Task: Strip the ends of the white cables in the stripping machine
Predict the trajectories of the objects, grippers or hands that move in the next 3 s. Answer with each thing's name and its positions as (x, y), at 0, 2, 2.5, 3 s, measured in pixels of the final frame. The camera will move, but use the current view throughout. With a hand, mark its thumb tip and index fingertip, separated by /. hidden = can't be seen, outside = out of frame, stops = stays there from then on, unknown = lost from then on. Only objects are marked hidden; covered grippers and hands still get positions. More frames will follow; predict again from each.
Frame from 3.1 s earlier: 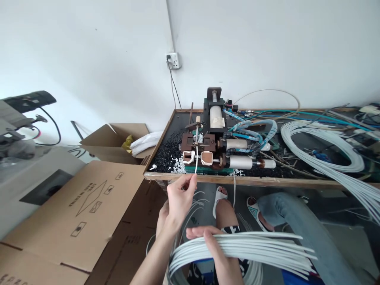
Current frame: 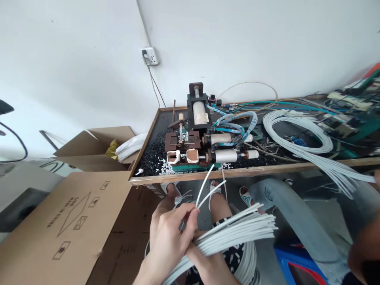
bundle of white cables: hidden hidden (237, 243) (232, 227)
single white cable: (202, 188) (179, 166) (210, 201) hidden
left hand: (196, 211)/(198, 218) (179, 174)/(183, 178) (196, 206)/(201, 209) (218, 219)/(223, 232)

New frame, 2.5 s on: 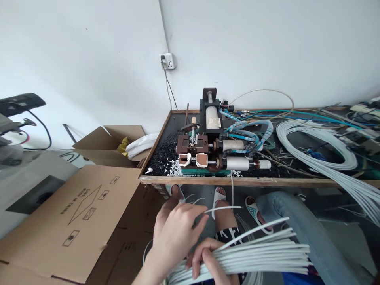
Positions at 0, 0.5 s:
bundle of white cables: (246, 257) (241, 239)
left hand: (203, 212)/(208, 215) (227, 229)/(232, 244)
right hand: (203, 246)/(193, 264) (183, 242)/(184, 241)

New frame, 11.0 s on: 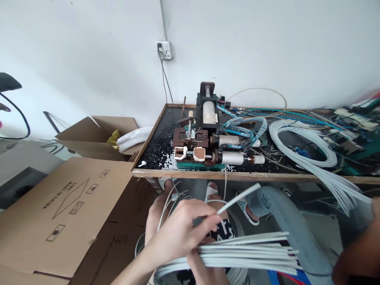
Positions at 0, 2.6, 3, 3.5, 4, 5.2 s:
bundle of white cables: (232, 256) (237, 258) (237, 246) (228, 243) (228, 242) hidden
single white cable: hidden hidden hidden (217, 186) (188, 161) (184, 162)
left hand: (220, 217)/(218, 233) (220, 230)/(226, 227) (222, 240)/(219, 245) (205, 199)/(202, 213) (187, 174)/(188, 182) (185, 169)/(185, 180)
right hand: (185, 247)/(183, 237) (189, 228)/(187, 222) (189, 225)/(188, 216) (197, 218)/(184, 220) (196, 226)/(183, 223) unknown

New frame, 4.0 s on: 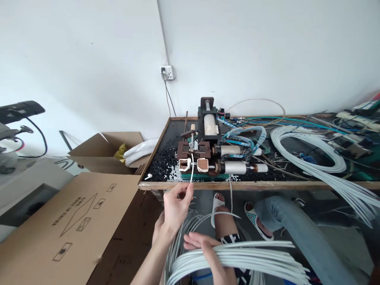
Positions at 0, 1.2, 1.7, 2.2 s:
bundle of white cables: (237, 256) hidden hidden (241, 267)
single white cable: (192, 172) (189, 172) (203, 191) hidden
left hand: (192, 184)/(193, 192) (190, 180)/(190, 191) (191, 206)/(194, 199) (223, 238)/(229, 241)

